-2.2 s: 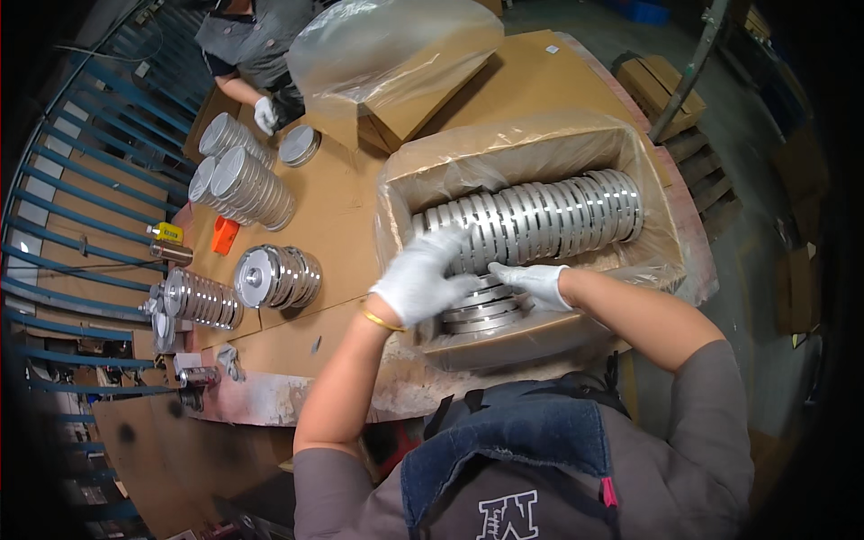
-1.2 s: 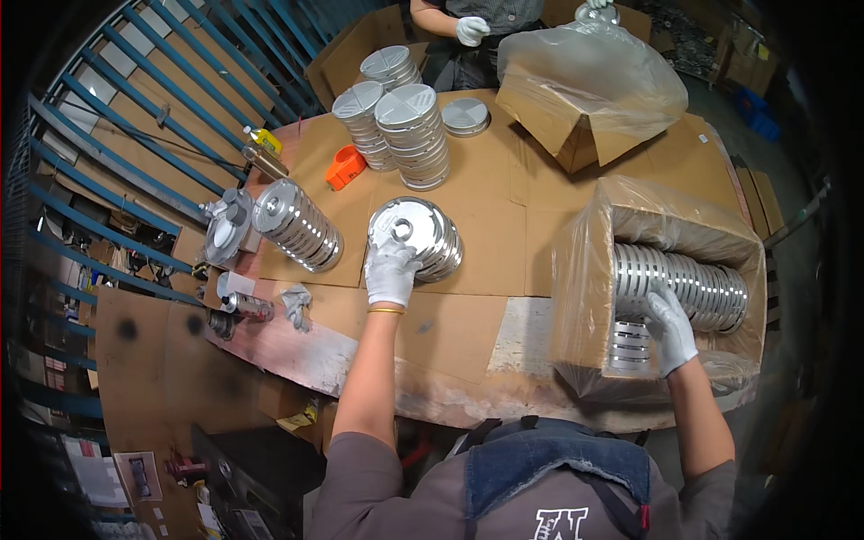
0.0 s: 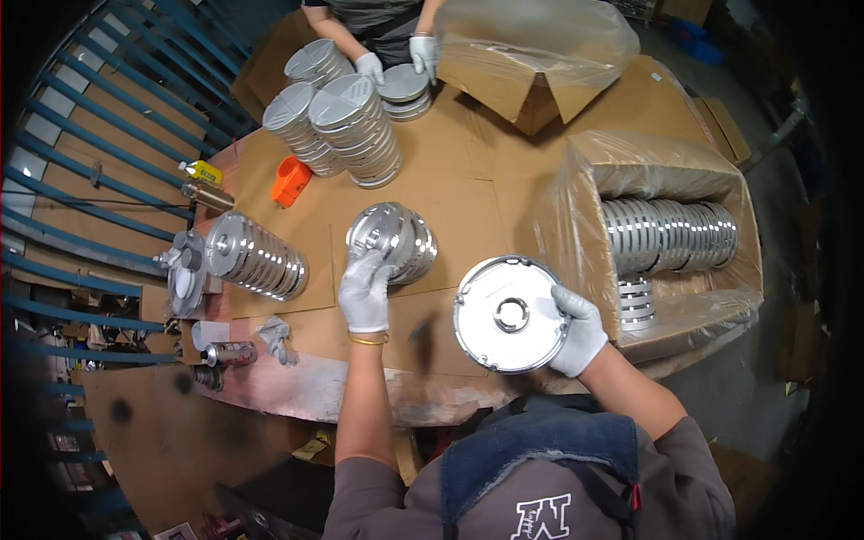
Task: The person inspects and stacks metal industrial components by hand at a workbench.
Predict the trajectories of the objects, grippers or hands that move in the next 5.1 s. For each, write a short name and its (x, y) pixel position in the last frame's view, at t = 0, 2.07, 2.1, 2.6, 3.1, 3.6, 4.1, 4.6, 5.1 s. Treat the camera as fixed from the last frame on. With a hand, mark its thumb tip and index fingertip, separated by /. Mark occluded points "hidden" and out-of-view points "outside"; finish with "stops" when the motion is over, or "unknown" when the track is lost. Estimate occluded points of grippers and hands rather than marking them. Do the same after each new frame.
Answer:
stack of aluminum discs: hidden (518, 320) (521, 321) (521, 326) (525, 332) (573, 323) (709, 292) (675, 295) (675, 295)
round aluminum disc: hidden (399, 248) (399, 248) (393, 245) (383, 254) (619, 339) hidden hidden hidden
left hand: (385, 266)/(379, 259) (468, 347)/(470, 324) (444, 323)/(446, 300) (418, 275)/(407, 275) (324, 287)/(341, 263) (606, 423)/(600, 391) (720, 284)/(713, 264) (674, 239)/(660, 220) (461, 266)/(451, 255)
right hand: (561, 281)/(520, 277) (594, 292)/(526, 289) (596, 293)/(530, 289) (591, 298)/(532, 297) (591, 301)/(534, 303) (656, 295)/(588, 288) (755, 261)/(721, 260) (711, 257)/(699, 266) (681, 265)/(676, 282)

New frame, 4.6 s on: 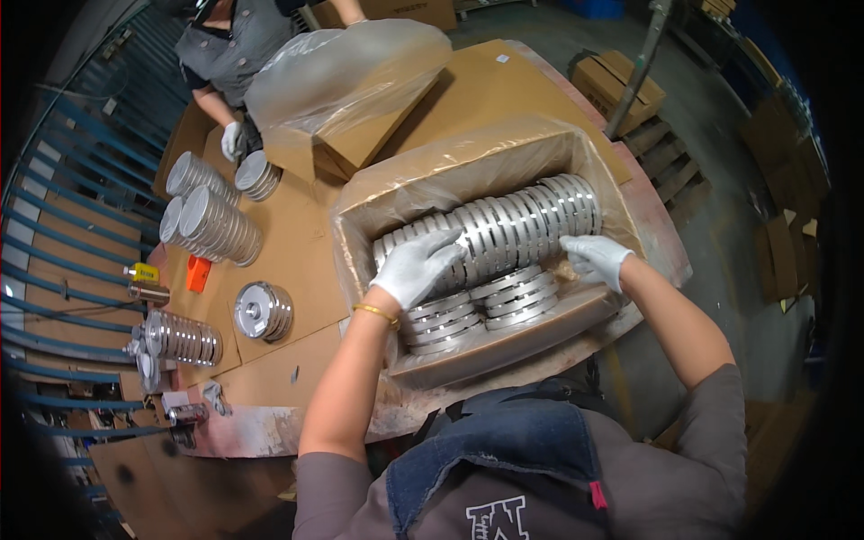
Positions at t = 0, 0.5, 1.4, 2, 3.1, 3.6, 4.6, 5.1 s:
round aluminum disc: (255, 310) (255, 310) (243, 339) hidden hidden hidden hidden hidden
round aluminum disc: hidden hidden (222, 321) (258, 309) (302, 368) (308, 369) hidden hidden
round aluminum disc: hidden hidden hidden hidden (278, 310) (254, 328) hidden hidden
round aluminum disc: hidden hidden hidden hidden hidden hidden (265, 342) (292, 363)
left hand: (460, 250)/(454, 231) (298, 321)/(294, 312) (248, 370)/(250, 359) (286, 329)/(279, 318) (294, 334)/(290, 330) (230, 356)/(233, 346) (241, 367)/(249, 352) (293, 335)/(287, 329)
right hand: (560, 241)/(562, 251) (527, 259)/(540, 275) (317, 317)/(306, 330) unknown

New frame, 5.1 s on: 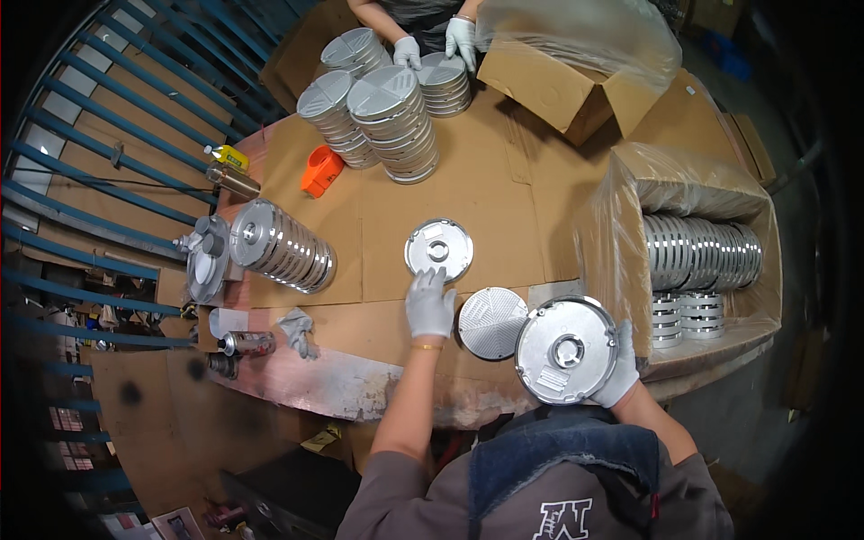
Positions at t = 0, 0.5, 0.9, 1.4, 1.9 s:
round aluminum disc: (439, 251) (453, 251) (570, 340) (588, 395) (427, 255)
left hand: (449, 283)/(442, 274) (402, 269)/(415, 258) (519, 392)/(511, 365) (538, 377)/(530, 342) (407, 253)/(397, 240)

